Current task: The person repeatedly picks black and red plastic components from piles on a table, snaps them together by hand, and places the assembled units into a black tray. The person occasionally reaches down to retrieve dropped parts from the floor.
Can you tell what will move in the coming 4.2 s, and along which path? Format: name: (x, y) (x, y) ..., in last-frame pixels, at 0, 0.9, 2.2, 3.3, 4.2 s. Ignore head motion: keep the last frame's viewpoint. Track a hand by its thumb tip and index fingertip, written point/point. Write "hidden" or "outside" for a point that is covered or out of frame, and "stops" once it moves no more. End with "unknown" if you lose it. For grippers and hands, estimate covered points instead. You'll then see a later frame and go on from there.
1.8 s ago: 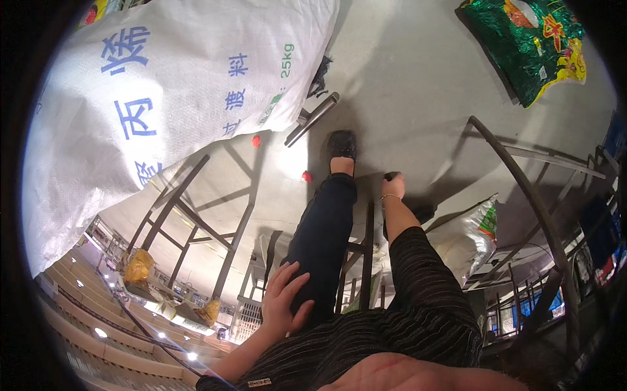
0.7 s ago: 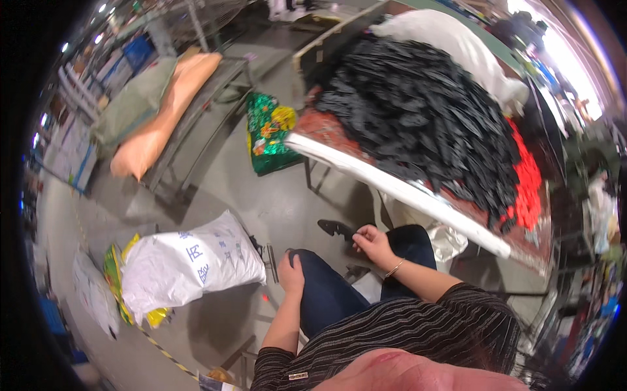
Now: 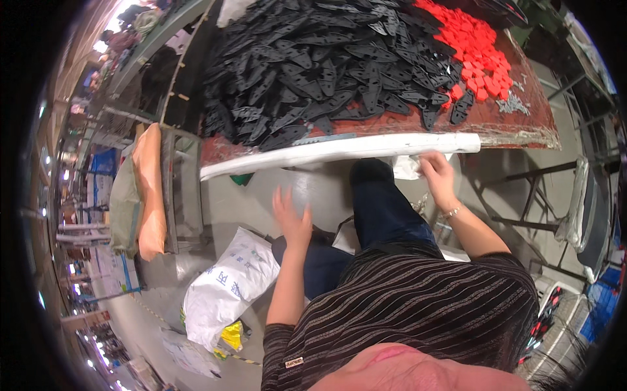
left hand: (308, 206)/(291, 188) (361, 171)/(366, 146) (364, 141)/(359, 115) unknown
right hand: (424, 162)/(422, 158) (419, 199)/(422, 201) (474, 126)/(482, 107) unknown

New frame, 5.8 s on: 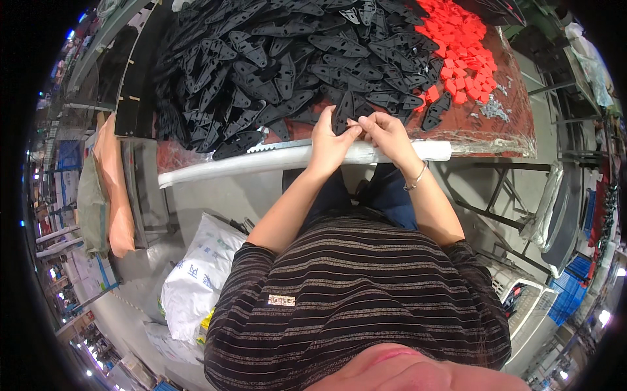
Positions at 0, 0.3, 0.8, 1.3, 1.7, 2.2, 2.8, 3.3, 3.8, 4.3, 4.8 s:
black plastic plate: (344, 112) (346, 111) (346, 110) (352, 119) (354, 123) (360, 120) (348, 121) (349, 131) (348, 135) (346, 134) (352, 136)
red plastic clip: hidden hidden hidden hidden hidden hidden (419, 93) (380, 140) (375, 146) (371, 148) (370, 148)
small metal spring: (353, 122) (356, 120) (369, 121) (360, 122) (361, 123) (368, 121) (357, 119) (364, 132) (361, 131) (360, 132) hidden
left hand: (358, 127)/(348, 113) (361, 123)/(352, 113) (355, 119)/(347, 112) (350, 117)/(354, 109) (353, 123)/(358, 115) (359, 120)/(362, 113) (347, 117)/(351, 112) (356, 129)/(359, 124) (355, 134)/(364, 131) stops
right hand: (361, 123)/(363, 130) (367, 124)/(367, 129) (378, 120)/(378, 118) (369, 126)/(367, 124) (367, 128)/(368, 127) (375, 122)/(374, 117) (416, 104)/(422, 94) (388, 148)/(388, 143) (383, 156)/(384, 151) (382, 158)/(382, 153) (379, 157)/(378, 151)

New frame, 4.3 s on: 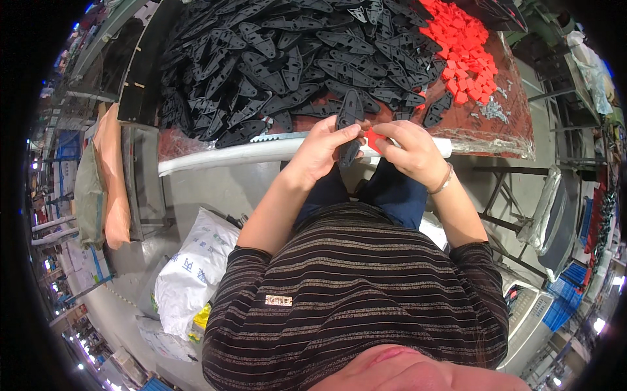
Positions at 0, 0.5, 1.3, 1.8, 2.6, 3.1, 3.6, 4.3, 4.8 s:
black plastic plate: (350, 125) (355, 128) (353, 125) (362, 127) (359, 125) (364, 129) (383, 137) (474, 139) (473, 127)
red plastic clip: (374, 140) (373, 139) (368, 138) (364, 150) (367, 145) (369, 142) (381, 143) (477, 142) (478, 132)
black plastic plate: (319, 109) (319, 109) (319, 109) (319, 109) (319, 109) (319, 109) (319, 109) (356, 94) (344, 112)
left hand: (357, 125)/(365, 122) (361, 126)/(367, 122) (352, 121)/(358, 114) (360, 127)/(361, 115) (356, 123)/(358, 117) (368, 141)/(364, 115) (381, 155)/(376, 118) (363, 118)/(364, 104) (346, 121)/(345, 104)
right hand: (385, 150)/(386, 144) (382, 149)/(381, 142) (373, 138)/(378, 140) (367, 150)/(374, 150) (370, 146)/(377, 150) (374, 139)/(379, 148) (382, 117)/(381, 109) (490, 127)/(490, 123) (369, 118)/(371, 114)

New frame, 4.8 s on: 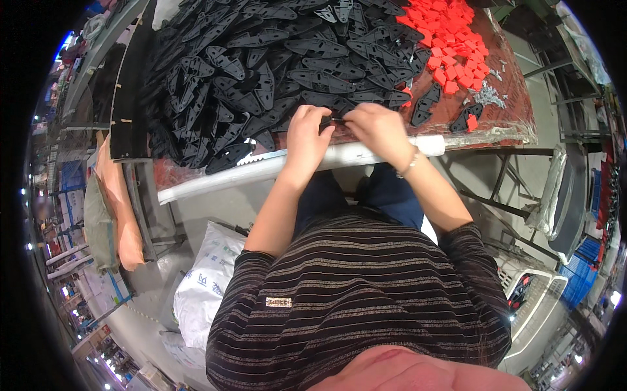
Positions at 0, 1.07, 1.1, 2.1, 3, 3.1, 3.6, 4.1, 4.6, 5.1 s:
black plastic plate: (327, 121) (327, 123) (328, 124) (342, 123) (335, 123) (335, 124) (333, 126) (337, 129) (346, 135) (366, 142)
red plastic clip: hidden hidden hidden hidden (376, 117) (366, 126) (366, 126) (362, 132) (365, 141) (367, 149)
small metal spring: (339, 120) (343, 118) (343, 120) (359, 125) (349, 122) (349, 121) (348, 125) hidden hidden hidden
left hand: (331, 129)/(327, 112) (321, 116)/(322, 106) (324, 118)/(325, 107) (337, 121)/(338, 116) (343, 127)/(339, 116) (342, 126)/(338, 115) (342, 128)/(337, 116) (347, 131)/(346, 120) (357, 138)/(357, 123) (376, 155)/(362, 120)
right hand: (352, 124)/(354, 120) (354, 117)/(354, 114) (354, 117)/(355, 114) (371, 113)/(374, 108) (384, 117)/(379, 104) (372, 127)/(368, 115) (371, 129)/(372, 114) (370, 132)/(367, 122) (371, 115)/(376, 98) (374, 109)/(360, 114)

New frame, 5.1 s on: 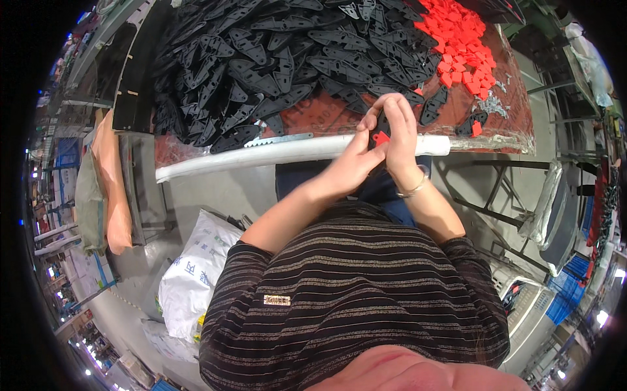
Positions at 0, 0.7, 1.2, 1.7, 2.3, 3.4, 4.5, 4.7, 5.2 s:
black plastic plate: (380, 132) (455, 125) stops
red plastic clip: (380, 139) (460, 131) (462, 126) stops
black plastic plate: (433, 106) (433, 106) (439, 97) (398, 108) (332, 104) (339, 104) (360, 109) (367, 117) (354, 112)
small metal spring: hidden hidden (505, 109) (488, 86) (351, 119) (358, 111) (366, 121) (379, 124) (364, 113)
left hand: (387, 146)/(375, 113) (423, 125)/(418, 99) (426, 111)/(431, 85) (383, 84)/(381, 78) (351, 116)/(345, 115) (350, 115)/(342, 116) (352, 111)/(352, 108) (334, 104)/(354, 100) (359, 116)/(356, 105)
right hand: (391, 101)/(376, 105) (464, 109)/(468, 103) (511, 109)/(512, 107) (487, 88)/(489, 85) (356, 120)/(355, 123) (366, 108)/(365, 106) (355, 131)/(359, 124) (374, 129)/(379, 118) (446, 82)/(452, 72)

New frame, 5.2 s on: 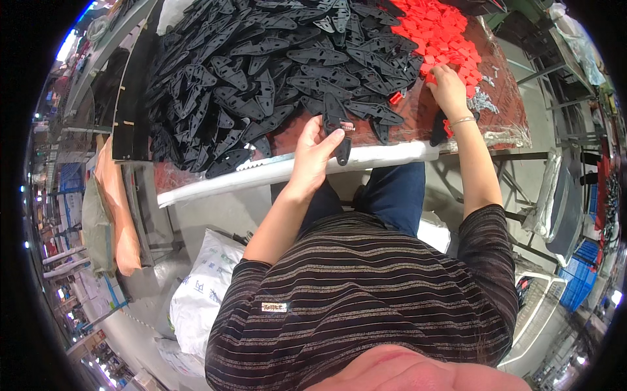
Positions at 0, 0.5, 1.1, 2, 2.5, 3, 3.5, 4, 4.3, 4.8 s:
black plastic plate: (336, 127) (329, 129) (330, 135) (336, 145) (362, 163) (375, 153) (395, 135) (414, 118) stops
red plastic clip: (431, 78) (382, 109) (358, 142) (354, 152) (367, 173) (378, 168) (400, 144) (420, 121) stops
small metal spring: hidden hidden hidden hidden (327, 130) (327, 130) (327, 130) (337, 129) (343, 129) (353, 129)
left hand: (341, 130)/(338, 120) (334, 129)/(330, 120) (340, 136)/(332, 124) (347, 152)/(346, 139) (373, 179)/(372, 144) (377, 168)/(373, 152) (328, 136)/(320, 124) (317, 115)/(330, 97) (322, 111)/(334, 90) (310, 113)/(310, 90)
right hand: (431, 83)/(435, 72) (388, 105)/(383, 95) (360, 144)/(356, 131) (356, 156)/(359, 147) (359, 138)/(348, 128) (372, 142)/(374, 129) (385, 109)/(390, 99) (334, 136)/(332, 132) (350, 135)/(346, 130) (356, 131)/(356, 124)

